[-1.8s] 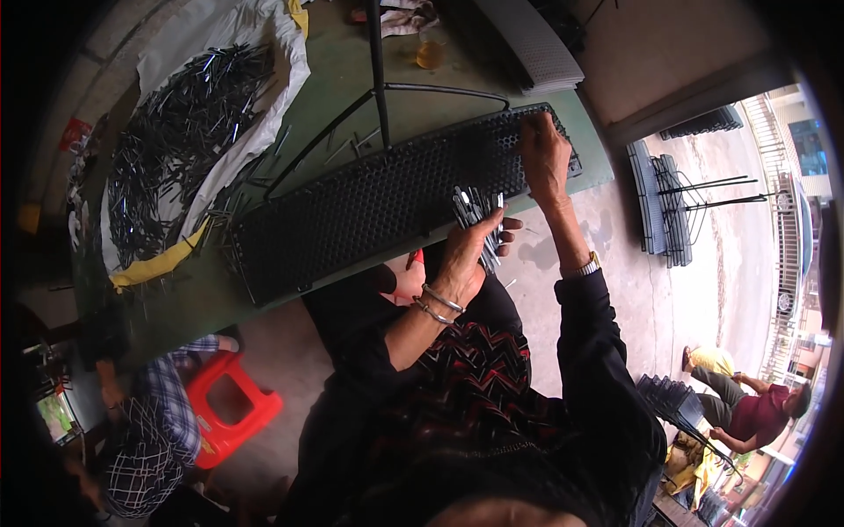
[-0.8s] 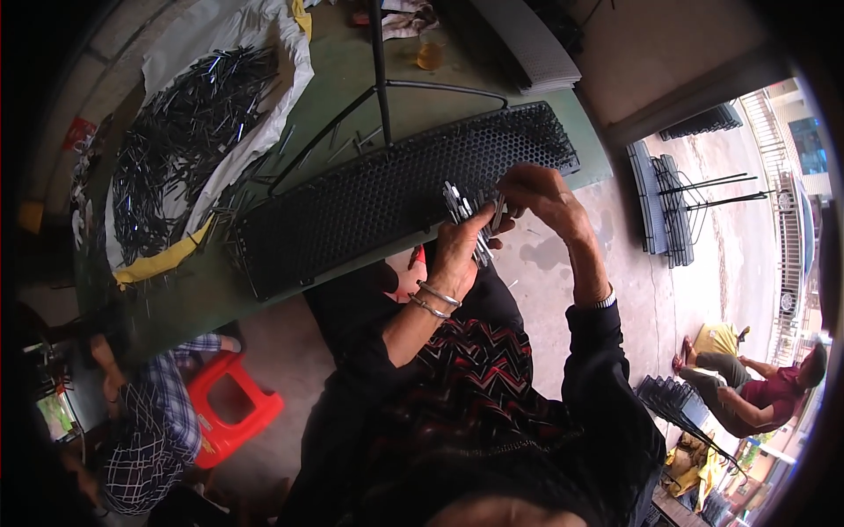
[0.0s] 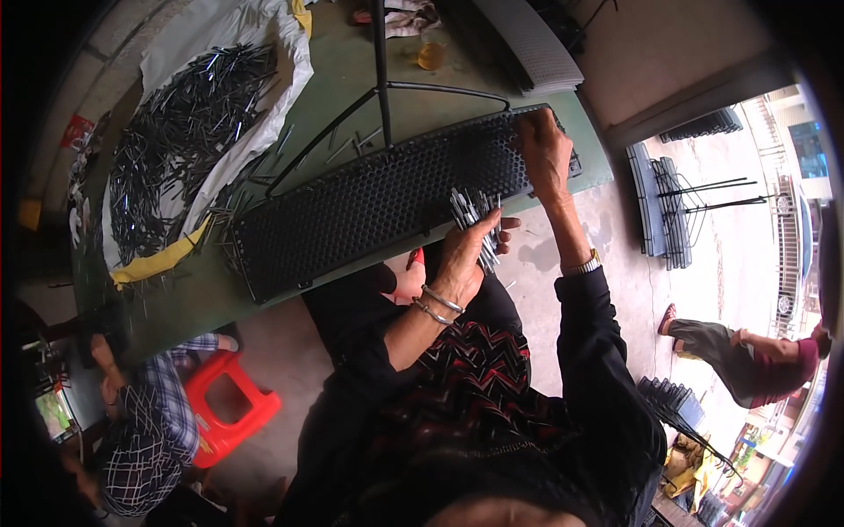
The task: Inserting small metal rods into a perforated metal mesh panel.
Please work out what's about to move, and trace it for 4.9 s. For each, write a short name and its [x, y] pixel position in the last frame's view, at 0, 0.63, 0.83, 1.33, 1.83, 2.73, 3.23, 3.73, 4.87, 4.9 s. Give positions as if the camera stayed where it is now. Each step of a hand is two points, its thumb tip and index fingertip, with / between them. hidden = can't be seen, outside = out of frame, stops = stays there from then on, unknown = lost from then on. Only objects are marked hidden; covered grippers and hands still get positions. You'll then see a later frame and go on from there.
right hand: [525, 120]/[526, 119] [522, 118]/[523, 114] [523, 117]/[525, 115] [510, 122]/[514, 117] [509, 121]/[510, 117] [502, 203]/[500, 204] [511, 189]/[508, 191] [536, 134]/[532, 139] [513, 122]/[514, 122] [512, 123]/[513, 121]

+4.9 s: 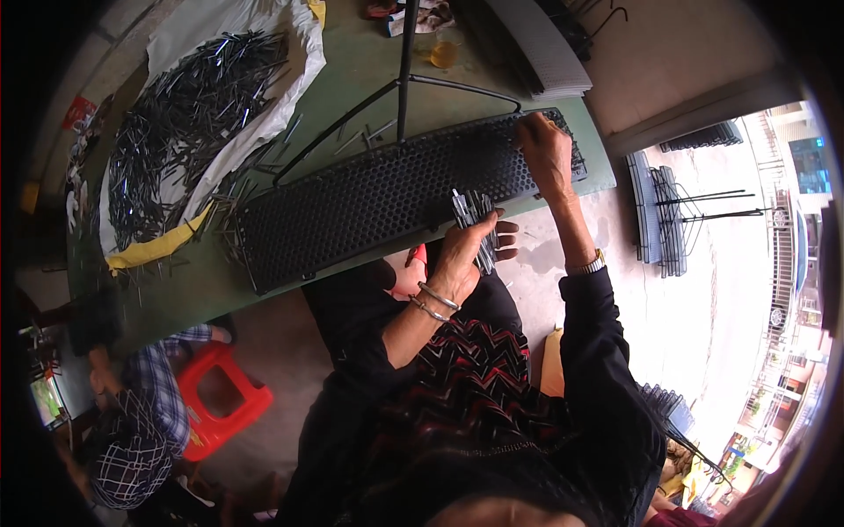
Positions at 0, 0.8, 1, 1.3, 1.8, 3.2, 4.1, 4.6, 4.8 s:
right hand: [522, 125]/[523, 123] [522, 129]/[524, 126] [515, 144]/[517, 138] [505, 199]/[502, 202] [501, 196]/[502, 204] [506, 130]/[508, 127] [513, 131]/[516, 128] [500, 196]/[496, 197] [499, 199]/[496, 200]

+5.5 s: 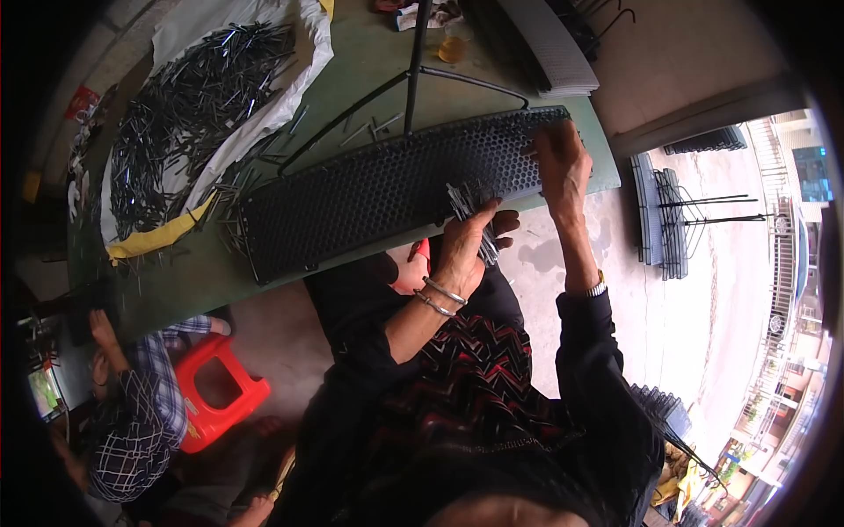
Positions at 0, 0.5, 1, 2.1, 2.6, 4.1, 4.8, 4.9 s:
right hand: [539, 133]/[538, 135] [522, 122]/[524, 122] [511, 130]/[515, 123] [505, 200]/[503, 200] [535, 139]/[531, 141] [503, 169]/[503, 166] [518, 166]/[515, 166] [521, 145]/[519, 147]

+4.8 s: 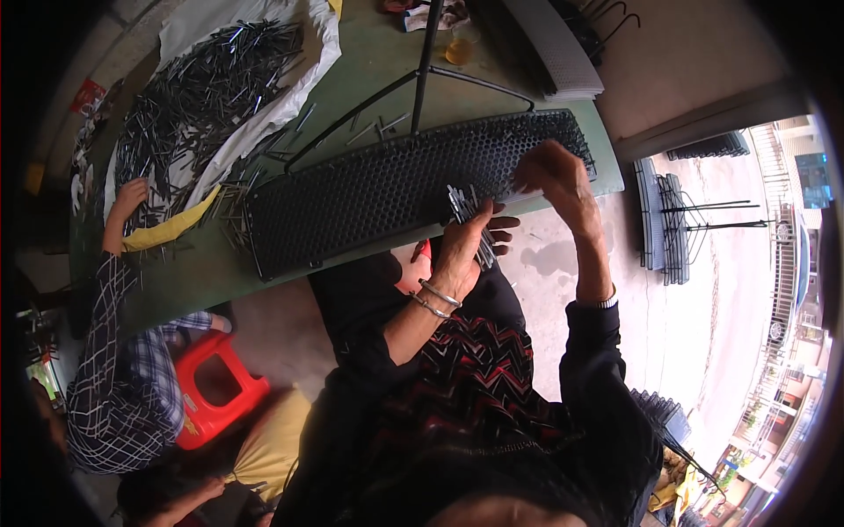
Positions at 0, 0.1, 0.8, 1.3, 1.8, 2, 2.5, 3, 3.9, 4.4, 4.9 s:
right hand: [525, 167]/[522, 167] [528, 147]/[526, 148] [501, 126]/[503, 121] [504, 175]/[504, 170] [519, 192]/[515, 194] [535, 154]/[530, 157] [514, 129]/[515, 125] [512, 133]/[511, 128] [512, 200]/[507, 198] [534, 170]/[530, 170] [526, 133]/[525, 130]

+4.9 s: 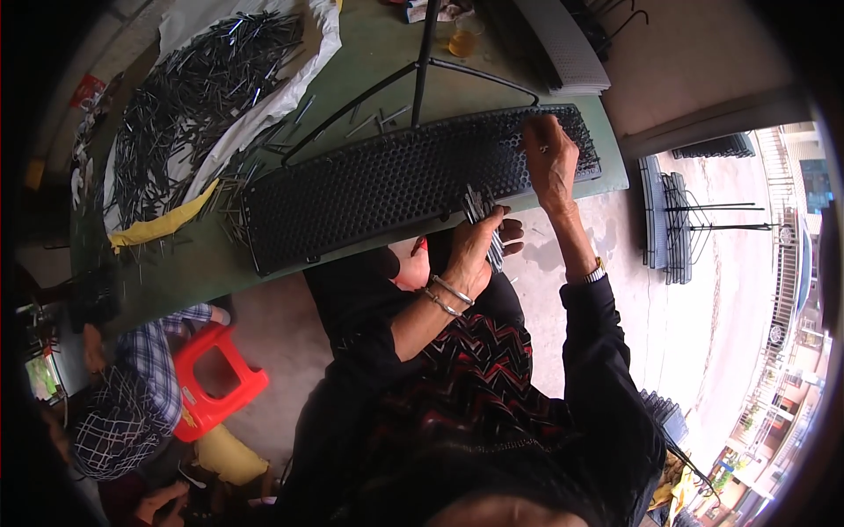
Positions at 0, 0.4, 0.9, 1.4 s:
right hand: [530, 127]/[529, 125] [515, 133]/[514, 125] [517, 136]/[514, 126] [505, 182]/[501, 178]

